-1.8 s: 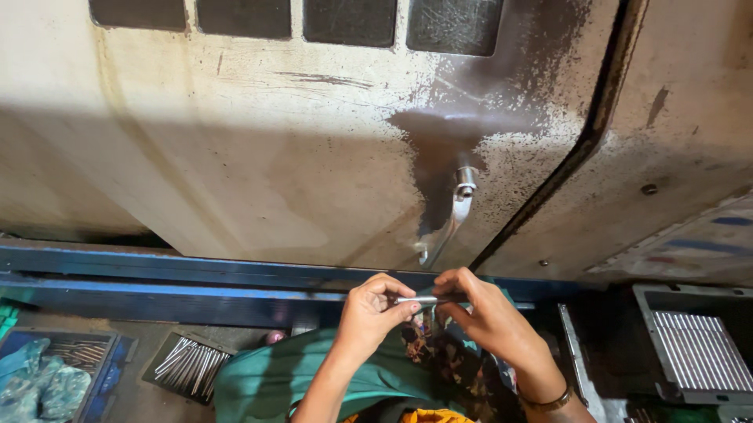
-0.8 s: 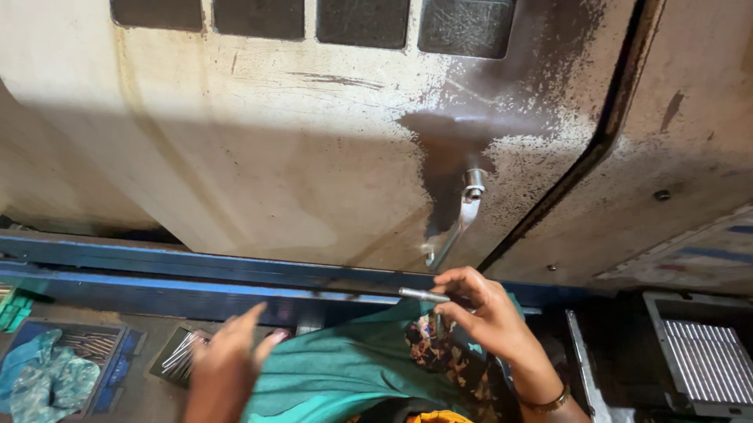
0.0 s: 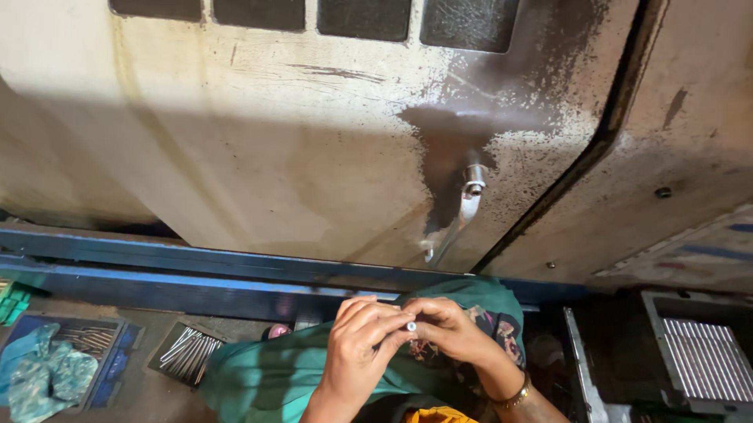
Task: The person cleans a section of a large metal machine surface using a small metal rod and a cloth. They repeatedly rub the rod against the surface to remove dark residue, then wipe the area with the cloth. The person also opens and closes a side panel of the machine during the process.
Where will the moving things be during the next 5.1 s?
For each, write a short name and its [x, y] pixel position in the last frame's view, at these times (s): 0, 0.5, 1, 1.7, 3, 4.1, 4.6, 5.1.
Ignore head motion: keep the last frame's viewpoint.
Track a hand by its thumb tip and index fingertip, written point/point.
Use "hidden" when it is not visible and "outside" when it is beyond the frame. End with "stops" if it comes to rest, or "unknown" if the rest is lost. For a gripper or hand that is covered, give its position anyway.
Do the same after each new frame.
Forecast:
shiny steel rod: [412, 324] [422, 327] [393, 280] [393, 330] [467, 334] [709, 323] hidden hidden
dark floral cloth: [476, 347] [476, 347] [476, 347] [476, 347] [476, 347] [476, 347] [476, 347] [565, 358]
left hand: [412, 334]/[406, 318] [413, 338]/[409, 320] [331, 311]/[330, 312] [389, 335]/[391, 319] [465, 340]/[472, 320] [588, 367]/[609, 358] [571, 358]/[585, 350] [521, 382]/[530, 365]
right hand: [411, 328]/[403, 323] [433, 330]/[421, 319] [407, 298]/[407, 295] [388, 335]/[378, 320] [464, 328]/[455, 309] [705, 325]/[705, 320] [701, 334]/[695, 333] [680, 314]/[693, 299]

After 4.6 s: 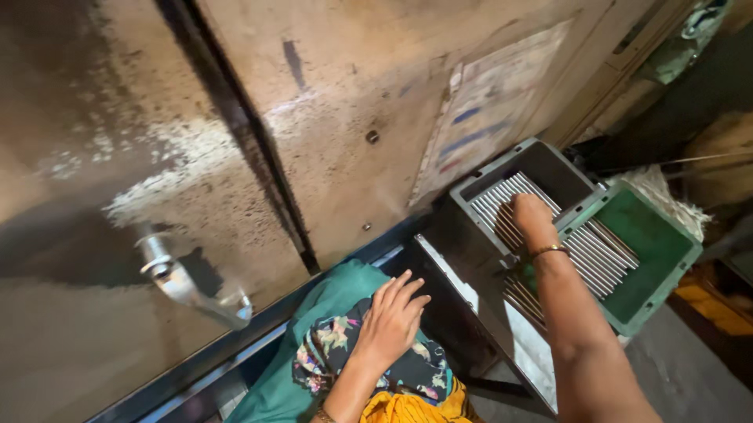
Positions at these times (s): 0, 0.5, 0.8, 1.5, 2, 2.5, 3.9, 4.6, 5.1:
dark floral cloth: [359, 352] [370, 363] [368, 356] [345, 357] [289, 372] [233, 417] [339, 401] [408, 353] [404, 365]
left hand: [420, 312]/[426, 298] [393, 365]/[392, 346] [342, 339]/[335, 335] [268, 412]/[241, 379] [281, 386]/[268, 369] outside/[193, 409] [350, 376]/[351, 357] [400, 371]/[386, 327] [397, 375]/[381, 323]
right hand: [516, 203]/[514, 204] [480, 213]/[482, 194] [425, 251]/[411, 230] [323, 311]/[299, 312] [304, 410]/[284, 389] [300, 408]/[252, 386] [369, 360]/[361, 354] [515, 286]/[519, 280] [511, 290]/[512, 286]

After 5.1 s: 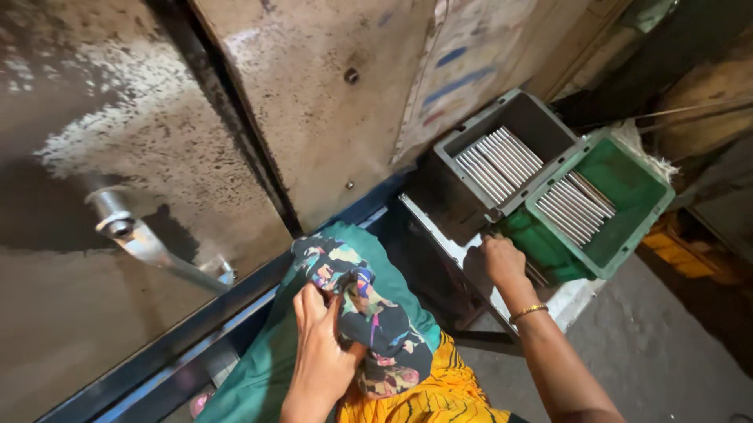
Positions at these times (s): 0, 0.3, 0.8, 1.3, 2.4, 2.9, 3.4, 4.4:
steel rod: hidden [486, 240] [361, 275] [362, 255] [388, 233] [350, 267] [326, 285] [269, 319]
dark floral cloth: [371, 315] [365, 320] [365, 337] [335, 347] [349, 341] outside stops
left hand: [371, 330]/[352, 281] [357, 332]/[346, 282] [366, 312]/[353, 280] [338, 314]/[345, 298] [372, 335]/[346, 299] [349, 333]/[327, 298] [320, 331]/[323, 319] [192, 383]/[209, 371]
right hand: [486, 248]/[487, 244] [484, 246]/[473, 239] [357, 297]/[357, 275] [411, 270]/[440, 262] [416, 201]/[398, 192] [370, 223]/[359, 210] [337, 249]/[328, 239] [325, 269]/[316, 268]

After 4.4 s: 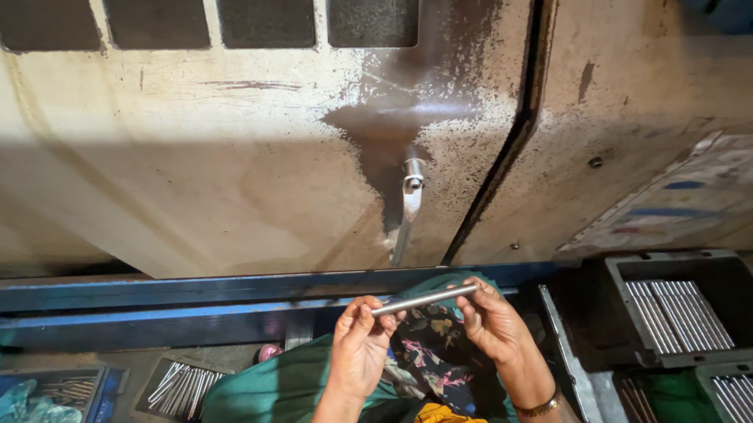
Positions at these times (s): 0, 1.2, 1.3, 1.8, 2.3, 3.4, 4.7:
steel rod: [424, 300] [426, 301] [427, 303] [431, 308] [435, 304] [479, 313] [578, 286]
left hand: [365, 309]/[377, 309] [366, 311]/[376, 314] [366, 312]/[376, 314] [369, 315]/[380, 315] [373, 317]/[383, 317] [448, 339]/[457, 323] [463, 362]/[478, 316]
right hand: [476, 289]/[469, 284] [483, 285]/[478, 284] [483, 288]/[479, 288] [487, 292]/[482, 294] [488, 282]/[483, 283] [444, 301]/[444, 272] [543, 269]/[526, 245]

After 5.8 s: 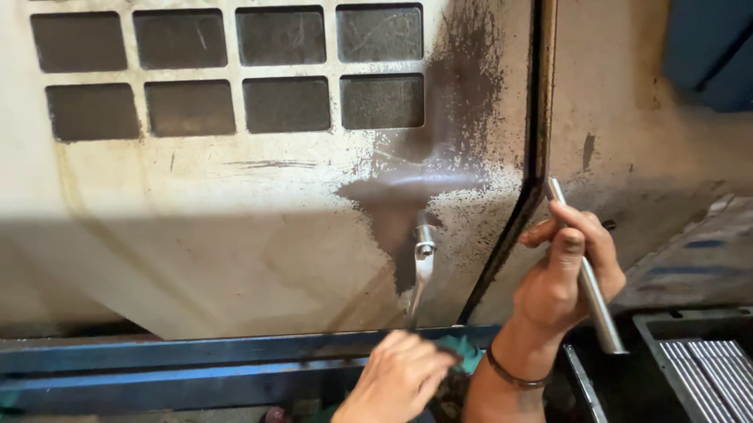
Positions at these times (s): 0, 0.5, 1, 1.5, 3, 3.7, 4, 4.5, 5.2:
steel rod: [585, 268] [571, 267] [555, 267] [553, 267] [545, 269] [540, 267] [549, 271] [547, 265] [537, 268]
left hand: [439, 381]/[453, 363] [433, 275]/[456, 249] [431, 282]/[464, 254] [434, 287]/[467, 261] [435, 285]/[468, 264] stops
right hand: [582, 234]/[563, 211] [584, 233]/[572, 216] [571, 244]/[563, 225] [570, 247]/[560, 230] [558, 249]/[553, 230] [547, 235]/[547, 241] [558, 249]/[567, 242] [558, 235]/[563, 236] [545, 232]/[548, 241]

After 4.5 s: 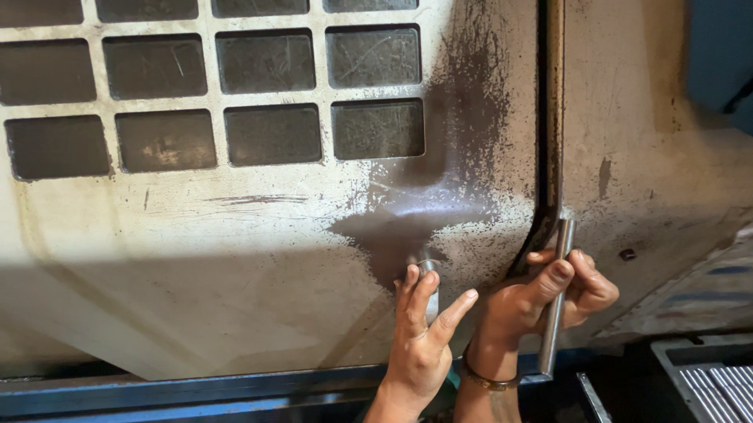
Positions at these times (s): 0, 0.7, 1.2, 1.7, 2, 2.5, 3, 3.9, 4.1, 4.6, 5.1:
right hand: [567, 266]/[573, 264] [552, 262]/[557, 268] [564, 265]/[558, 274] [565, 264]/[563, 273] [558, 264]/[561, 272] [562, 267]/[563, 272] [562, 269]/[565, 271] [567, 273]/[568, 271] [563, 264]/[565, 268] [568, 267]/[571, 270] [569, 273]/[574, 274]

